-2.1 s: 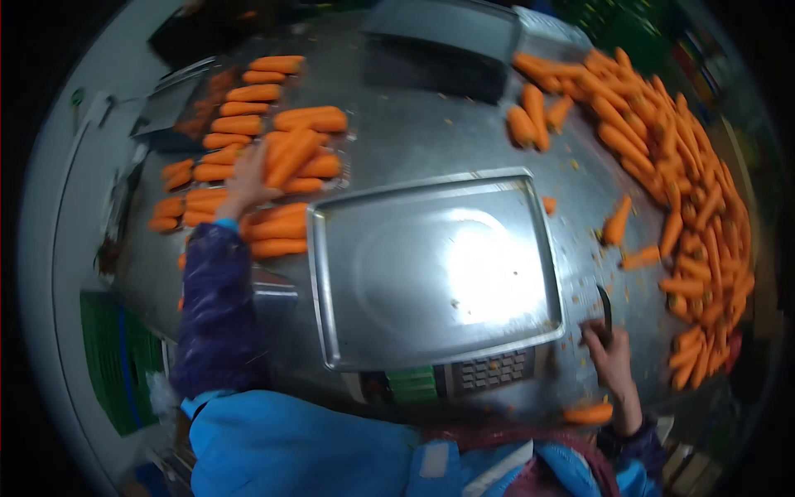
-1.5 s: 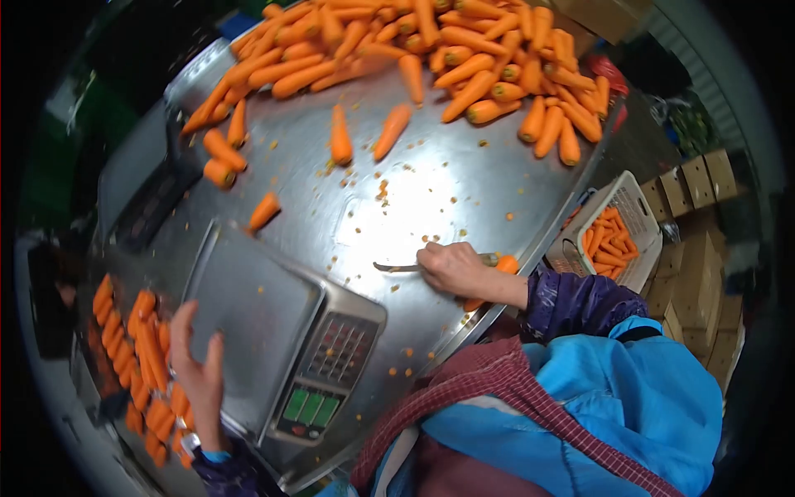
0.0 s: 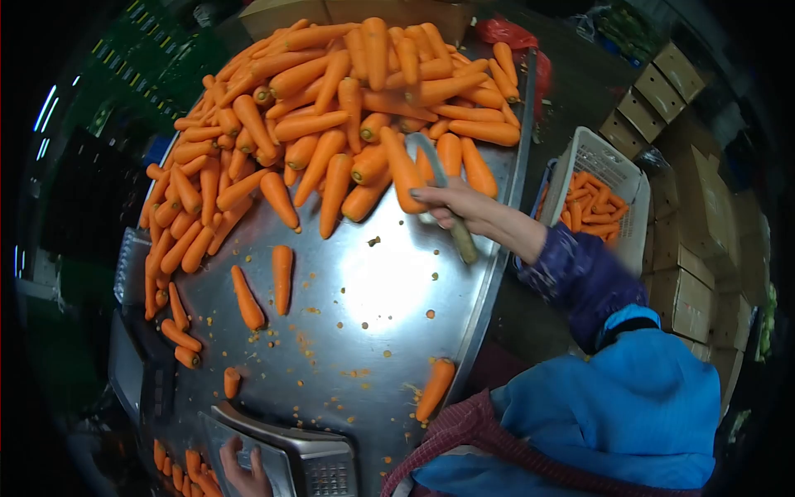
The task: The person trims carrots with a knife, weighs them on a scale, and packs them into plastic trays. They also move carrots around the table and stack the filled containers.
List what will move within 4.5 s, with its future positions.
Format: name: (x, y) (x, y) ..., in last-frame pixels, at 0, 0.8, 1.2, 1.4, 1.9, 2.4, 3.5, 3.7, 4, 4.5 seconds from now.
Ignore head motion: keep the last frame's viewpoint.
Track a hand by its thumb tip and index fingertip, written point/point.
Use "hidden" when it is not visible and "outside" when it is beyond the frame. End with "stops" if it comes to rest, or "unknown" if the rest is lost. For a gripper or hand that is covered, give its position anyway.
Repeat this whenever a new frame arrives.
curved knife: (443, 196) (447, 213) (493, 183) (465, 241) (411, 317) (436, 256) (408, 303) (400, 289) (425, 182) (470, 221)
thick tapered carrot: (402, 171) (419, 169) (419, 169) (419, 169) (419, 169) (419, 169) (419, 169) (419, 169) (419, 168) (420, 202)
long thick carrot: (448, 155) (446, 161) (425, 222) (413, 292) (391, 338) (347, 343) (367, 327) (362, 319) (331, 341) (343, 349)
left hand: (252, 449)/(236, 441) (344, 397)/(333, 385) (346, 380)/(339, 364) (360, 348)/(357, 320) (409, 381)/(373, 339) (347, 364)/(346, 335) (333, 337)/(353, 314) (326, 330)/(346, 310) (298, 341)/(315, 323) (357, 355)/(340, 326)
right hand: (413, 192)/(422, 197) (448, 209)/(441, 205) (461, 173)/(457, 183) (434, 244)/(417, 249) (426, 310)/(400, 303) (447, 275)/(434, 262) (404, 282)/(382, 262) (400, 260)/(389, 246) (415, 187)/(434, 161) (458, 181)/(427, 203)

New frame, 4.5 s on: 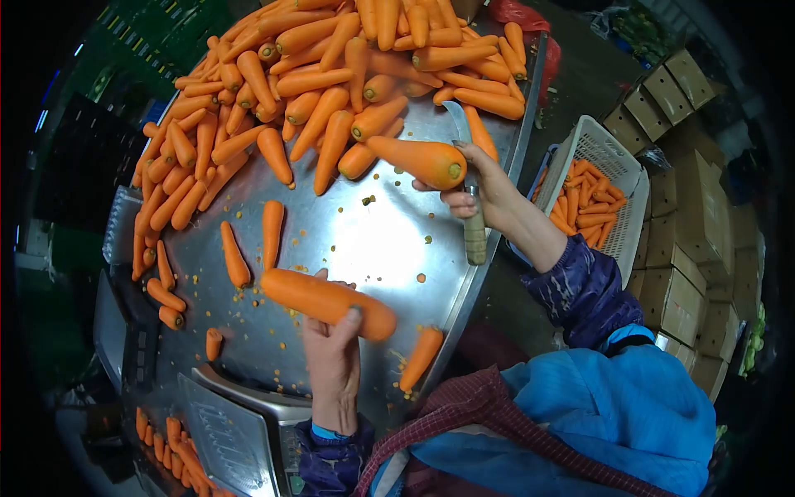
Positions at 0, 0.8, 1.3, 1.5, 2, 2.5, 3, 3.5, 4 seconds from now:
curved knife: (470, 180) (401, 310) (329, 396) (295, 358) (277, 416) (273, 408) (271, 413) (270, 417) (267, 397)
clear plastic tray: (226, 441) (226, 441) (226, 441) (226, 441) (226, 441) (226, 441) (225, 435) (224, 434) (165, 414)
thick tapered carrot: (420, 160) (275, 354) (253, 383) (254, 409) (180, 451) (207, 459) (207, 451) (202, 441) (151, 413)
long thick carrot: (329, 303) (308, 362) (284, 391) (285, 421) (203, 456) (230, 466) (226, 461) (222, 450) (164, 421)
left hand: (344, 308)/(328, 279) (237, 383)/(273, 336) (227, 412)/(252, 374) (225, 430)/(243, 392) (228, 472)/(199, 458) (218, 478)/(185, 465) (235, 459)/(184, 446) (239, 462)/(193, 438) (177, 431)/(143, 412)
right hand: (461, 139)/(427, 160) (375, 336)/(368, 329) (322, 369)/(298, 366) (290, 367)/(280, 358) (281, 428)/(291, 425) (282, 422)/(294, 418) (286, 426)/(299, 421) (281, 428)/(291, 427) (275, 409)/(284, 408)

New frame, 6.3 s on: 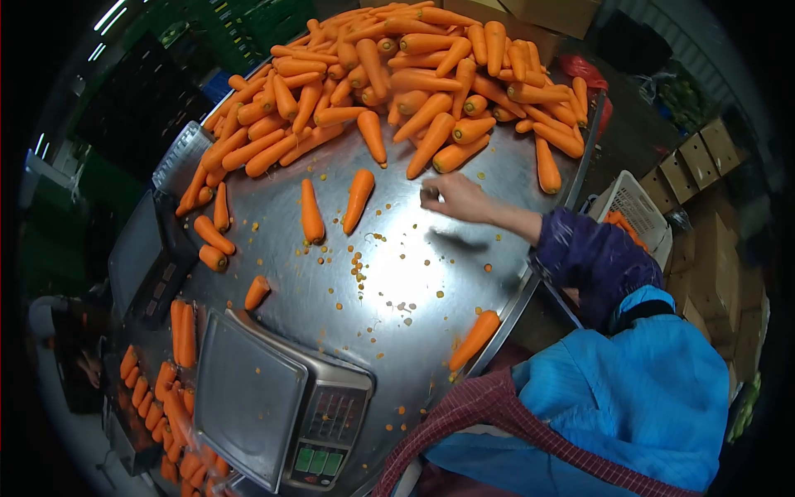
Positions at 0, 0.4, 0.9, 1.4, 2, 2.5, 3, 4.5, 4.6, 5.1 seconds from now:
curved knife: hidden (423, 128) (478, 106) (487, 194) (500, 211) (611, 177) hidden (436, 246) (437, 249) (408, 156)
long tapered carrot: (422, 117) (408, 107) (432, 132) (433, 245) (440, 256) (582, 211) hidden hidden hidden hidden
smooth tapered carrot: (430, 144) (430, 144) (430, 144) (430, 144) (430, 144) (430, 144) (430, 144) (415, 279) (414, 287) (367, 297)

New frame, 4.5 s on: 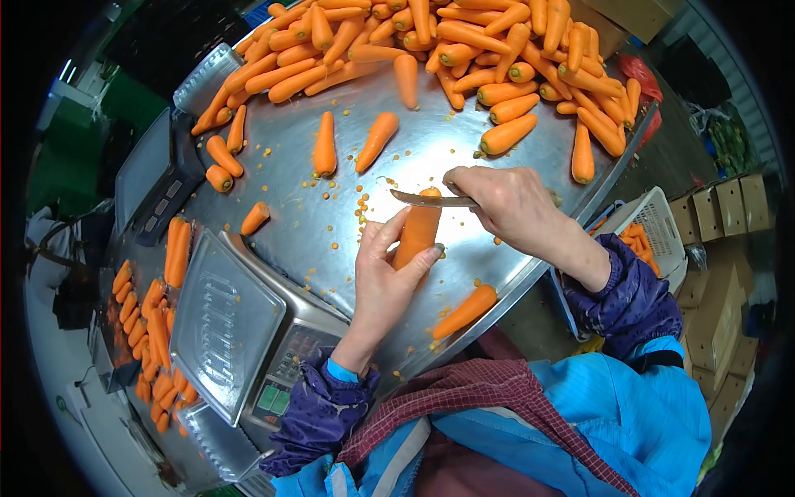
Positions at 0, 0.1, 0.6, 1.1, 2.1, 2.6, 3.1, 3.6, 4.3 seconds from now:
curved knife: (447, 201) (448, 205) (439, 105) (432, 89) (439, 216) (459, 130) (401, 90) (416, 121) (429, 244)
smooth tapered carrot: (417, 234) (416, 242) (367, 250) (342, 256) (432, 228) (402, 239) (312, 228) (272, 247) (219, 332)
stout tapered carrot: (406, 81) (406, 81) (406, 81) (395, 77) (416, 255) (381, 276) (283, 274) (266, 291) (201, 320)
long slender carrot: (376, 53) (376, 53) (376, 53) (376, 53) (376, 53) (376, 53) (399, 77) (366, 120) (340, 214)
left hand: (440, 251)/(415, 209) (434, 259)/(410, 216) (354, 226)/(353, 214) (349, 223)/(341, 212) (430, 282)/(412, 218) (402, 261)/(397, 211) (244, 230)/(292, 200) (211, 267)/(239, 235) (222, 337)/(193, 316)
right hand: (470, 193)/(466, 188) (468, 189)/(463, 184) (427, 122)/(431, 117) (405, 80)/(411, 88) (458, 203)/(441, 182) (455, 143)/(447, 138) (387, 102)/(389, 87) (385, 124)/(386, 113) (419, 176)/(373, 219)

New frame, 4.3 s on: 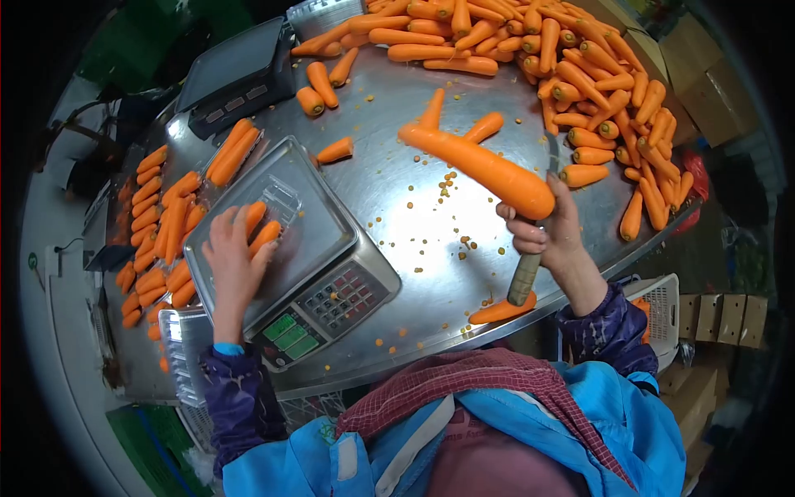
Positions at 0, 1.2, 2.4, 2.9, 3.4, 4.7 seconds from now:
curved knife: (539, 224) (546, 224) (625, 180) (599, 213) (525, 245) (434, 273)
smooth tapered carrot: (263, 240) (250, 261) stops
stout tapered carrot: (250, 220) (237, 236) stops
long slender carrot: (482, 169) (478, 203) hidden hidden hidden hidden
large thick carrot: (584, 175) (584, 175) (580, 169) (530, 195) (454, 230) (367, 240)
left hand: (271, 244)/(250, 209) (400, 221)/(384, 176) (490, 220)/(488, 204) (495, 208)/(494, 195) (409, 211)/(422, 202) (284, 235)/(303, 220)
right hand: (552, 169)/(500, 187) (542, 207)/(504, 199) (606, 169)/(601, 160) (594, 202)/(567, 185) (510, 238)/(486, 218) (414, 232)/(395, 274)

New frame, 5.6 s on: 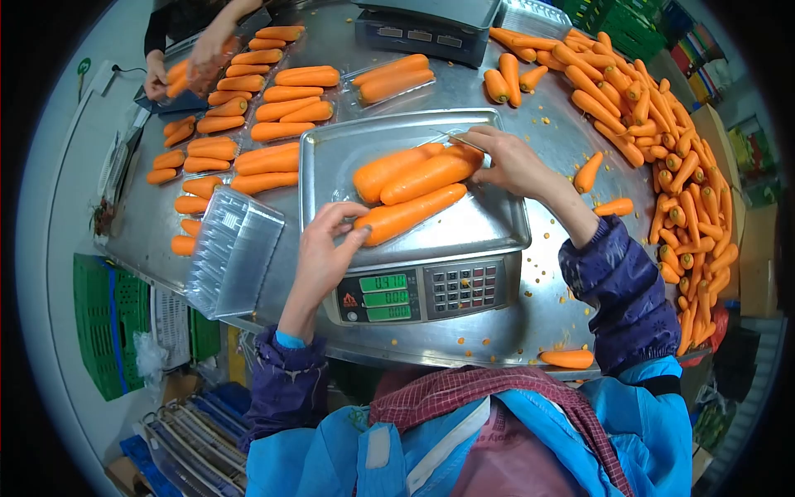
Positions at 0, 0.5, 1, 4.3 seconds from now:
curved knife: (470, 144) (504, 155) (374, 83) hidden
clear plastic tray: (412, 193) (405, 185) (296, 102) hidden
smooth tapered carrot: (410, 214) (399, 205) (284, 119) hidden
stout tapered carrot: (391, 169) (389, 161) (285, 87) hidden
large thick carrot: (431, 174) (425, 164) (303, 92) hidden
left hand: (363, 231)/(362, 211) (335, 218)/(331, 203) (244, 131)/(247, 123) unknown
right hand: (477, 170)/(461, 133) (483, 159)/(485, 154) (348, 92)/(358, 91) unknown

